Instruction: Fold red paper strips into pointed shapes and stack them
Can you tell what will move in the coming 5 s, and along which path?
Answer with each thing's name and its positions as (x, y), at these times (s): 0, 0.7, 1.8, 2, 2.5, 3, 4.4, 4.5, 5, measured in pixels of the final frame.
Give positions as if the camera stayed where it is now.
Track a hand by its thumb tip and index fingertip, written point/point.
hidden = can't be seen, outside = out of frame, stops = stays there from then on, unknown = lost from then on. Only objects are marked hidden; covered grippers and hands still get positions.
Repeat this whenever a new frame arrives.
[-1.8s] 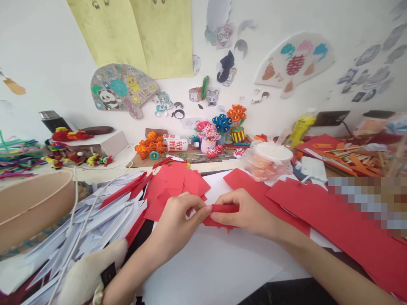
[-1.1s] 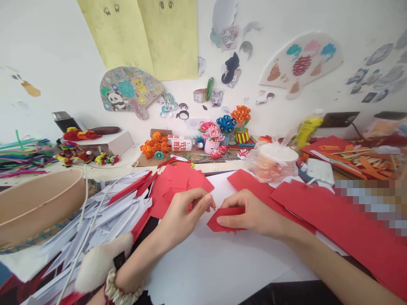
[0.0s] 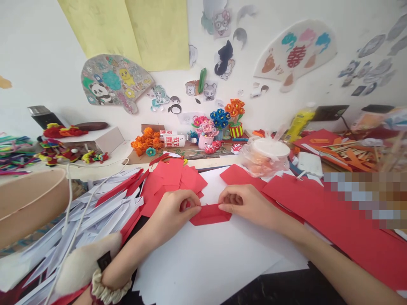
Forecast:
left hand: (200, 208)/(200, 211) (202, 210)/(200, 209) (202, 214)/(200, 211) (201, 215)/(199, 212) (199, 215)/(200, 211) (198, 214)/(200, 211) (197, 217)/(205, 216) stops
right hand: (220, 208)/(221, 207) (219, 216)/(219, 208) (220, 213)/(221, 210) (220, 212)/(221, 209) (222, 211)/(222, 211) (221, 211)/(221, 211) (222, 209)/(224, 214) (222, 209)/(226, 216) (225, 211)/(212, 212)

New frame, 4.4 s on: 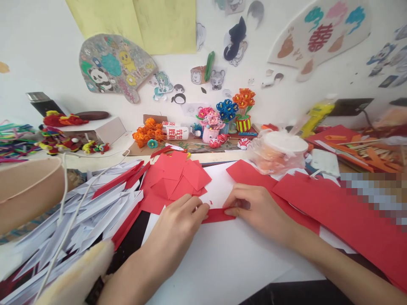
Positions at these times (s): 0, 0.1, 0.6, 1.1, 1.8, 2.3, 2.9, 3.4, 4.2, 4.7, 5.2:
folded red paper strip: (217, 215) (217, 216) (218, 217) (219, 216) (216, 215) (219, 215) (215, 215) (215, 216) (212, 204) (201, 194) (195, 200)
left hand: (199, 215)/(208, 214) (200, 215)/(209, 212) (201, 217)/(210, 214) (199, 221)/(205, 223) (198, 216)/(203, 217) (198, 227)/(211, 214) (207, 214)/(207, 215) (197, 215)/(203, 219) (202, 205)/(197, 210) (194, 194)/(190, 204) unknown
right hand: (227, 208)/(229, 213) (226, 208)/(231, 215) (231, 211)/(216, 210) (229, 211)/(220, 212) (231, 208)/(221, 211) (228, 215)/(223, 209) (220, 209)/(223, 213) (227, 210)/(221, 214) (224, 204)/(221, 208) (210, 191)/(202, 198) (217, 193)/(211, 197)

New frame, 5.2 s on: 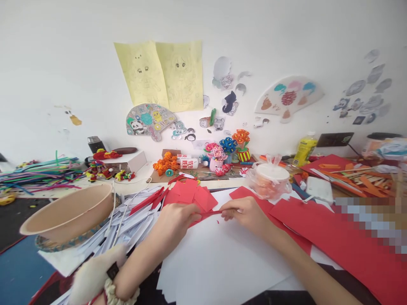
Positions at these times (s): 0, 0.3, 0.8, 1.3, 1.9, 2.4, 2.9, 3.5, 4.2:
folded red paper strip: (207, 215) (154, 191) hidden hidden hidden hidden hidden hidden hidden
red paper rectangle: hidden hidden (190, 184) (207, 184) (215, 188) (219, 184) (215, 201) stops
right hand: (224, 210)/(219, 214) (224, 203)/(219, 203) (225, 206)/(218, 209) (213, 188)/(210, 182) (216, 187)/(219, 200) (222, 180)/(216, 192) (217, 188)/(221, 204) (220, 186)/(220, 187) (221, 186)/(219, 188)

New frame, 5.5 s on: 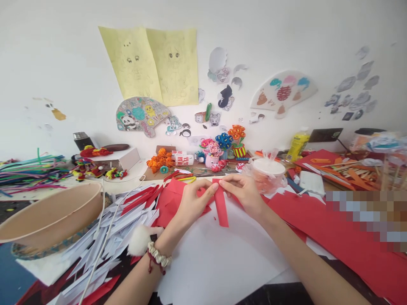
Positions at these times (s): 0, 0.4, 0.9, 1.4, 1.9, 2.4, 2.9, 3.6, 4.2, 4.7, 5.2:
red paper rectangle: (221, 203) (220, 201) (222, 193) (229, 188) (221, 193) (217, 187) (210, 191) (214, 196) (213, 201) (207, 201) (209, 196)
left hand: (217, 184)/(217, 195) (219, 186)/(216, 200) (222, 191)/(216, 205) (227, 200)/(220, 214) (218, 190)/(218, 194) (207, 192)/(215, 192) (209, 181)/(210, 185) (212, 183)/(211, 185) (211, 182)/(211, 188) (210, 180)/(211, 185) (211, 182)/(212, 181)
right hand: (220, 183)/(220, 186) (222, 181)/(221, 184) (228, 176)/(228, 179) (234, 171)/(234, 174) (227, 175)/(228, 179) (222, 180)/(218, 193) (214, 189)/(212, 191) (219, 184)/(219, 185) (216, 186)/(214, 188) (212, 196)/(203, 202) (211, 195)/(206, 194)

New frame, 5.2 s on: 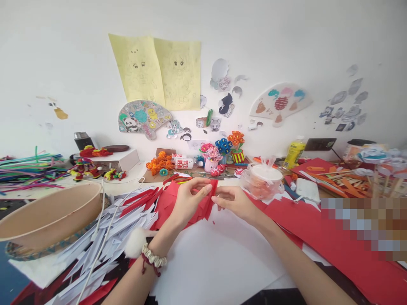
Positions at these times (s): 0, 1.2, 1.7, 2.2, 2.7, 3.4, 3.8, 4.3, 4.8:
red paper rectangle: (210, 199) (219, 202) (220, 203) (221, 203) stops
right hand: (212, 199)/(207, 197) (217, 188)/(211, 190) (215, 190)/(212, 194) (213, 196)/(211, 198) (214, 195)/(209, 192) stops

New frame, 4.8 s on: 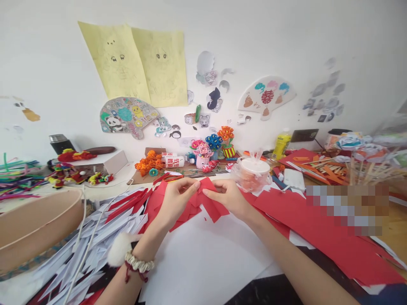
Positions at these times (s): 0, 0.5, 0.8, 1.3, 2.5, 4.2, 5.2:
red paper rectangle: (212, 201) (212, 200) (212, 199) (213, 200) (206, 177) (208, 179) (195, 172)
left hand: (200, 182)/(203, 188) (200, 185)/(199, 195) (198, 185)/(196, 196) (198, 183)/(198, 193) (202, 188)/(199, 191) (207, 193)/(197, 205) (198, 182)/(188, 193)
right hand: (204, 191)/(200, 191) (203, 192)/(199, 192) (203, 192)/(202, 194) (203, 190)/(200, 191) (203, 186)/(202, 190) (204, 189)/(207, 199) (323, 202)/(343, 189)

